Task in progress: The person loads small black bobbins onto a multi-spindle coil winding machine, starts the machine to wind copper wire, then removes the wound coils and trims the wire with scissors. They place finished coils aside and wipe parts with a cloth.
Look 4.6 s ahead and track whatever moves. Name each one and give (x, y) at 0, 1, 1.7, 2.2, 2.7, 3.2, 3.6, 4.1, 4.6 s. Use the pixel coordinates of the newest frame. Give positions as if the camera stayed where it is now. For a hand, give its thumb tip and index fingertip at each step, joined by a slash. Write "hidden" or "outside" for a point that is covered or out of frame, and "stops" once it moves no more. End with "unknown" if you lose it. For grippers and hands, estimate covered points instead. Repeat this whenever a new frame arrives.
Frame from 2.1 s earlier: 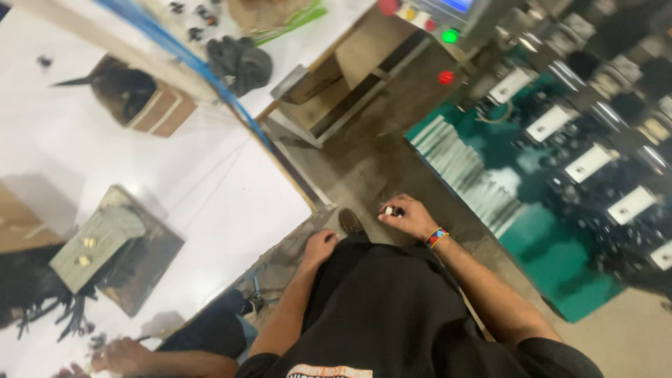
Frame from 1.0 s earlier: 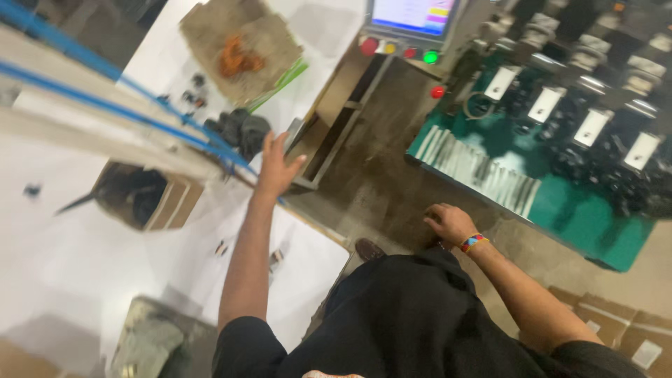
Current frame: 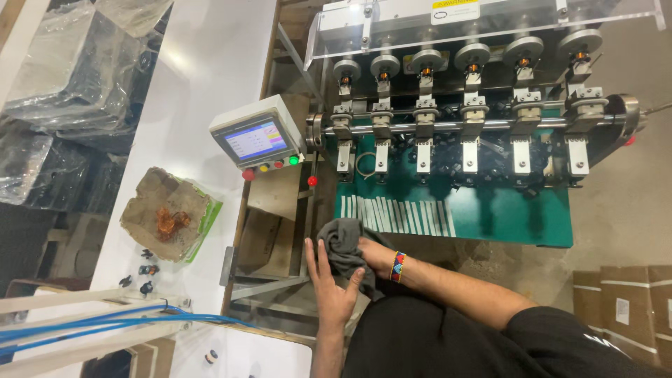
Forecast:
grey cloth: (344, 248) (376, 221) (395, 205) (383, 215) (357, 237) (364, 218) (380, 234) (345, 248) (157, 282)
left hand: (363, 269)/(319, 240) (346, 219)/(366, 204) (398, 247)/(402, 229) (395, 234)/(360, 213) (370, 248)/(339, 235) (384, 242)/(368, 223) (378, 252)/(361, 237) (341, 257)/(328, 249) (183, 278)/(149, 286)
right hand: (341, 249)/(331, 249) (391, 249)/(385, 227) (399, 222)/(407, 189) (391, 228)/(375, 232) (382, 277)/(379, 271) (383, 241)/(371, 218) (372, 255)/(364, 256) (355, 263)/(342, 257) (387, 230)/(383, 217)

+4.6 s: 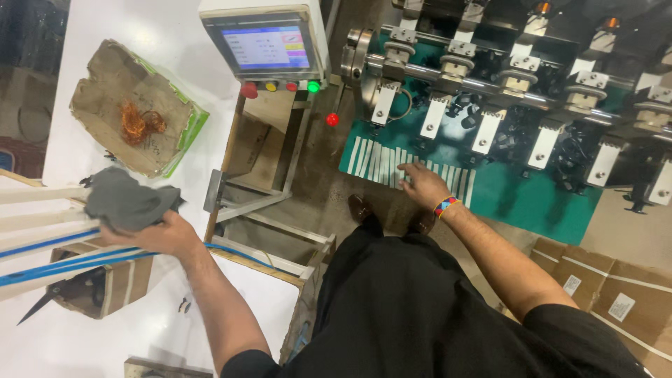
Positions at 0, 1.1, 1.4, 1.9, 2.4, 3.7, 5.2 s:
grey cloth: (128, 200) (180, 189) stops
roll of white tape: (396, 104) (398, 176) (463, 220) (500, 258) (499, 253) (495, 253) (494, 246)
left hand: (160, 199)/(118, 203) (381, 197)/(376, 172) (457, 221)/(453, 211) (525, 218)/(522, 211) (527, 206)/(523, 200) (529, 210)/(524, 203) (514, 204)/(514, 190)
right hand: (399, 181)/(398, 165) (394, 189)/(400, 182) (453, 228)/(455, 223) (505, 243)/(486, 247) (502, 236)/(484, 246) (498, 235)/(482, 244) (497, 230)/(479, 233)

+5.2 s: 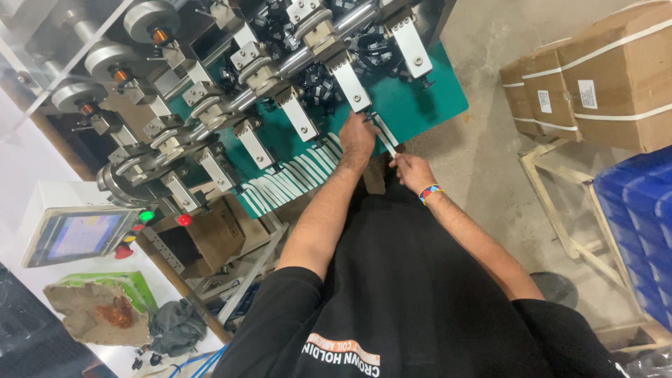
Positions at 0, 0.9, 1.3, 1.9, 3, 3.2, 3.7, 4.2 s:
roll of white tape: (399, 166) (402, 171) (403, 173) (403, 172) (370, 181) (342, 204) (275, 262) (233, 247)
left hand: (380, 119)/(370, 108) (382, 125)/(362, 98) (400, 151)/(400, 158) (396, 132)/(397, 135) (349, 162)/(343, 163) (335, 195)/(338, 190) (263, 255)/(268, 253) (222, 245)/(222, 242)
right hand: (392, 149)/(387, 161) (384, 143)/(392, 153) (397, 161)/(394, 173) (393, 160)/(390, 172) (372, 200)/(373, 191) (352, 219)/(344, 212) (314, 229)/(314, 216) (344, 204)/(348, 194)

